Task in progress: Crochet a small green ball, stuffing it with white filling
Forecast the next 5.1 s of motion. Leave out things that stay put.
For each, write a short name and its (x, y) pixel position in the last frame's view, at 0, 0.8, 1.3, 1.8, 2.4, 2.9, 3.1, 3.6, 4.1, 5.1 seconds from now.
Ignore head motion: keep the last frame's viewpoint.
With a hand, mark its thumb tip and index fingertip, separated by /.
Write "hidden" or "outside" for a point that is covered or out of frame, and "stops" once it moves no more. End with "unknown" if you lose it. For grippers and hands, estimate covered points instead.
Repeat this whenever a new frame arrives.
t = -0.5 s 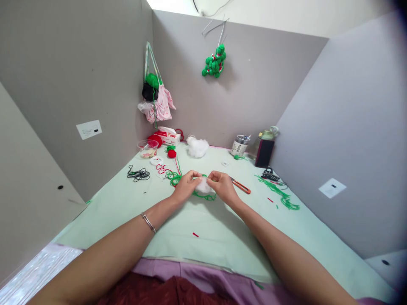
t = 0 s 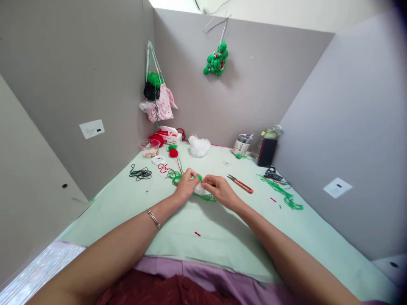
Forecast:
right hand: (203, 185)/(205, 189) (206, 184)/(208, 187) (205, 183)/(210, 190) (206, 180)/(211, 185) (203, 182)/(205, 188) (207, 180)/(205, 176) (205, 184)/(207, 187) stops

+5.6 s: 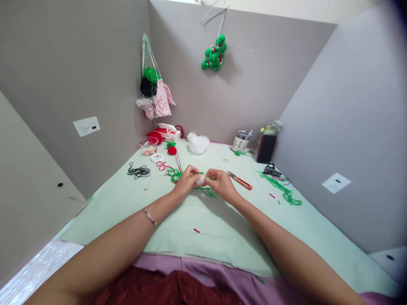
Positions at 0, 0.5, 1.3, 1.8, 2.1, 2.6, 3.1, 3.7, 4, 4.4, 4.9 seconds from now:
right hand: (203, 179)/(207, 183) (201, 183)/(202, 188) (204, 179)/(205, 178) (205, 177)/(208, 184) (202, 183)/(201, 187) (204, 173)/(209, 181) (207, 177)/(208, 182) (201, 182)/(204, 187) (206, 174)/(210, 181) (205, 172)/(211, 181) (201, 184)/(203, 190)

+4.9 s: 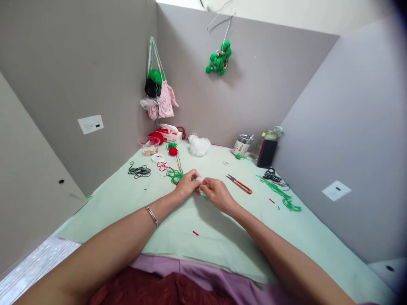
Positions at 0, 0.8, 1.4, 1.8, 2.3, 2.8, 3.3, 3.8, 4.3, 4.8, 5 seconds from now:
right hand: (202, 186)/(204, 192) (206, 180)/(210, 185) (203, 180)/(204, 188) (207, 182)/(210, 189) (204, 186)/(205, 192) (208, 179)/(211, 187) (206, 181)/(209, 186) (203, 183)/(207, 190) (206, 180)/(208, 186) (204, 180)/(205, 185) (208, 173)/(210, 182)

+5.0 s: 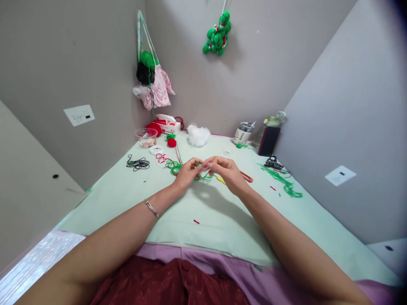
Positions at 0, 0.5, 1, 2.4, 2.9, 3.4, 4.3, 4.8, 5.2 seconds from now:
small green crochet ball with trailing yarn: (199, 166) (199, 167) (199, 167) (198, 165) (199, 165) (193, 157) (199, 164) stops
left hand: (204, 163)/(204, 163) (205, 163)/(205, 163) (202, 163)/(203, 162) (202, 162)/(202, 160) (202, 162)/(202, 161) (196, 157)/(196, 154) (203, 163)/(203, 161) (204, 164)/(204, 163) (204, 164)/(204, 164)
right hand: (207, 162)/(209, 171) (206, 168)/(210, 175) (202, 173)/(202, 178) (199, 171)/(199, 180) (200, 172)/(198, 179) (216, 178)/(216, 174) (204, 171)/(203, 178) (207, 169)/(207, 175) (200, 175)/(204, 181)

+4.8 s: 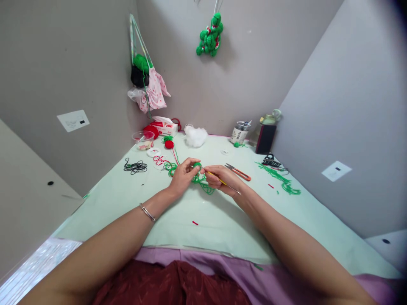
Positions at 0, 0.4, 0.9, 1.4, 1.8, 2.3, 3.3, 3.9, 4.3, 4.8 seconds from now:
small green crochet ball with trailing yarn: (197, 166) (197, 168) (193, 165) (196, 163) (196, 165) (198, 168) (192, 166) (198, 177) stops
yellow crochet hook: (222, 181) (220, 184) (218, 188) (222, 183) (220, 185) hidden hidden hidden (219, 174) (219, 174)
large clump of white filling: (196, 137) (196, 137) (196, 137) (196, 137) (196, 137) (196, 137) (196, 137) (194, 136) (199, 142) (220, 116)
left hand: (201, 165)/(201, 164) (201, 165)/(202, 165) (197, 161)/(197, 160) (200, 163)/(201, 160) (201, 164)/(200, 163) (202, 165)/(201, 166) (198, 165)/(197, 163) (205, 174)/(205, 171) (183, 148)/(181, 144) (158, 138)/(160, 137)
right hand: (204, 170)/(204, 176) (197, 177)/(201, 182) (199, 181)/(198, 190) (204, 169)/(202, 176) (201, 171)/(201, 179) (198, 177)/(200, 183) (216, 169)/(218, 170) (191, 136)/(194, 132) (202, 143)/(203, 140) (219, 119)/(221, 114)

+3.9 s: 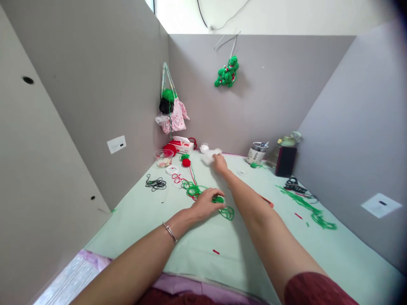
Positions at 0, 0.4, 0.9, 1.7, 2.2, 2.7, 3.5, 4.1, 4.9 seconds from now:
small green crochet ball with trailing yarn: (218, 200) (219, 202) (219, 202) (219, 202) (219, 202) (212, 202) (219, 188) (226, 195) (217, 186)
large clump of white filling: (212, 157) (220, 164) (239, 140) (218, 153) stops
small tuft of white filling: hidden hidden (186, 161) (207, 176) (190, 174) (199, 186) (210, 187) (214, 191) (209, 187)
loose wisp of white filling: hidden hidden hidden hidden (239, 150) (218, 164) stops
left hand: (225, 196)/(224, 193) (204, 169)/(201, 165) (181, 159)/(181, 158) (205, 169)/(207, 169) (198, 167)/(199, 166) (207, 173)/(208, 173) (225, 189)/(223, 186) (228, 196)/(225, 190) (223, 190)/(221, 185)
right hand: (208, 156)/(211, 152) (221, 164)/(221, 161) (237, 142)/(240, 138) (211, 167)/(209, 167) (244, 147)/(242, 139) (216, 201)/(213, 199) (237, 188)/(229, 179) (234, 185)/(235, 191) (229, 190)/(232, 198)

